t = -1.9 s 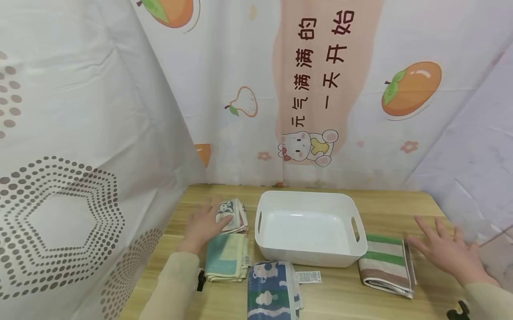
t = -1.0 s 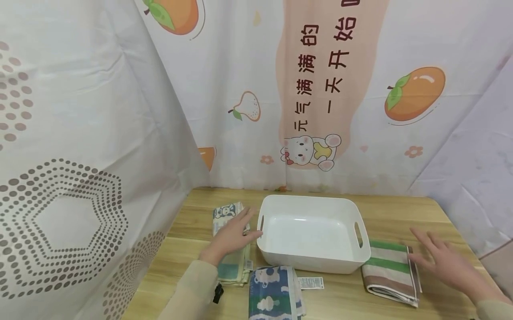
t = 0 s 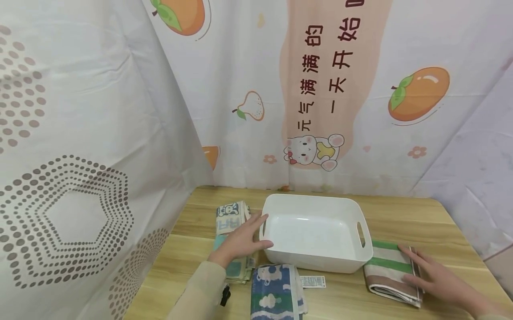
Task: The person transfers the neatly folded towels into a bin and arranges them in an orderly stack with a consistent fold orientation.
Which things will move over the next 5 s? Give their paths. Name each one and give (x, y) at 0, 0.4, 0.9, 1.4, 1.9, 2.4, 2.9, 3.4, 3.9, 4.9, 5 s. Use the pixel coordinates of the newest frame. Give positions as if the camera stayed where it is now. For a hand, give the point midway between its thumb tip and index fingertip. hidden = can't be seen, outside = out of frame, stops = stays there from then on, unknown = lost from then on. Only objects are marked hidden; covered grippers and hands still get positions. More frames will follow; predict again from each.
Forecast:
green, white and brown striped towel: (393, 271) (393, 271) (393, 271) (392, 271) (392, 272) (392, 272) (392, 272) (393, 271) (398, 256) (405, 223) (404, 221)
right hand: (405, 264) (401, 265) (398, 267) (399, 269) (397, 268) (397, 269) (397, 270) (399, 270) (408, 255) (418, 225) (418, 223)

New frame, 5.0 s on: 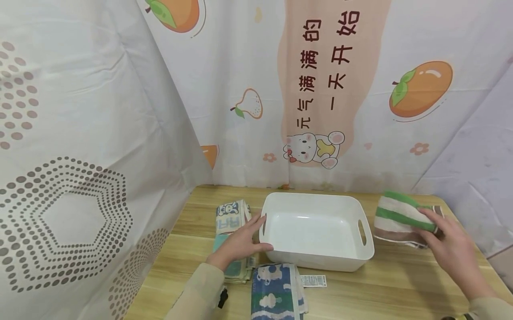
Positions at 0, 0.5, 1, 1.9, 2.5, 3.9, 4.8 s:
green, white and brown striped towel: (406, 220) (395, 211) (383, 207) (358, 207) (343, 209) (327, 214) (322, 216)
right hand: (420, 221) (409, 213) (398, 211) (370, 208) (355, 209) (336, 213) (335, 207)

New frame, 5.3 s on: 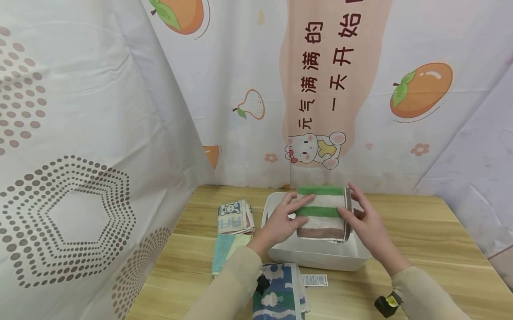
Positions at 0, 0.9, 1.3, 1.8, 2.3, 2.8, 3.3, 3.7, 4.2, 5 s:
green, white and brown striped towel: (323, 213) (321, 212) (319, 208) (317, 207) (316, 203) (314, 201) (314, 200) (313, 203) (312, 206) (311, 215)
left hand: (311, 208) (308, 206) (306, 202) (301, 198) (297, 191) (297, 186) (296, 186) (295, 191) (294, 196) (297, 208)
right hand: (345, 196) (346, 198) (338, 202) (337, 201) (336, 198) (334, 195) (333, 194) (331, 196) (329, 200) (326, 209)

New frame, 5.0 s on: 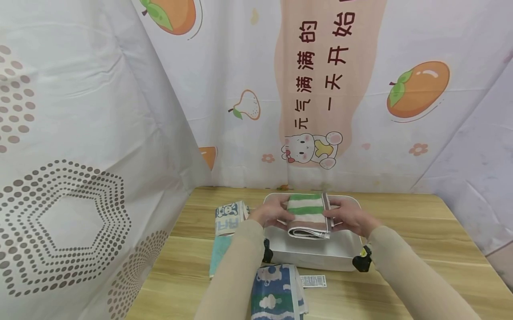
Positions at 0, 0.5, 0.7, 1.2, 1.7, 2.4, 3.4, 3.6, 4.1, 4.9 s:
green, white and brown striped towel: (308, 216) (307, 220) (306, 221) (307, 226) (306, 230) stops
left hand: (294, 209) (292, 213) (294, 217) (295, 223) (295, 227) (297, 231) (294, 225) (291, 221) (276, 214) (237, 220)
right hand: (323, 209) (322, 212) (320, 213) (318, 221) (318, 227) (320, 232) (329, 228) (333, 224) (344, 216) (360, 210)

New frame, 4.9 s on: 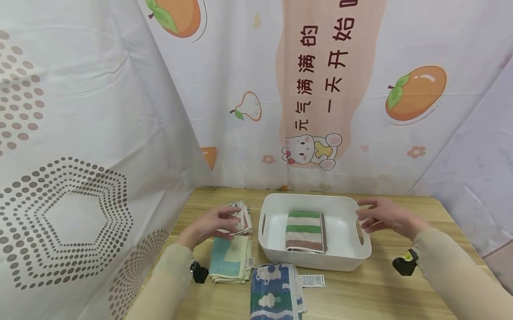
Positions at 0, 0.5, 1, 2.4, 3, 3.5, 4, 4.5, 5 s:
left hand: (238, 219) (222, 228) (215, 237) (213, 248) (211, 251) (214, 253) stops
right hand: (359, 210) (361, 213) (364, 218) (361, 225) stops

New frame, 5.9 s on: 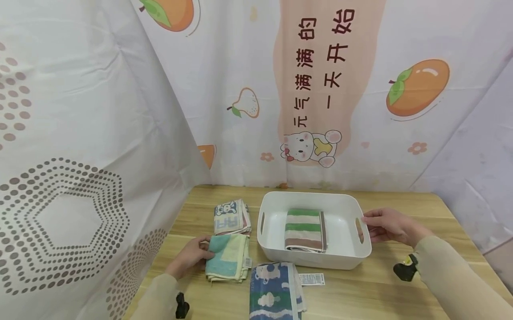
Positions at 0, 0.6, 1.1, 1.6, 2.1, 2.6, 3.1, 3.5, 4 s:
light blue and yellow towel: (228, 257) (223, 254) (218, 244) (224, 233) (232, 226) (239, 221) (250, 219) (260, 217) (271, 218)
left hand: (212, 252) (207, 245) (201, 236) (206, 227) (212, 221) (222, 215) (233, 210) (243, 210) (253, 209)
right hand: (361, 223) (361, 223) (362, 223) (362, 224) (361, 224) (362, 223) (362, 215) (350, 201) (323, 201)

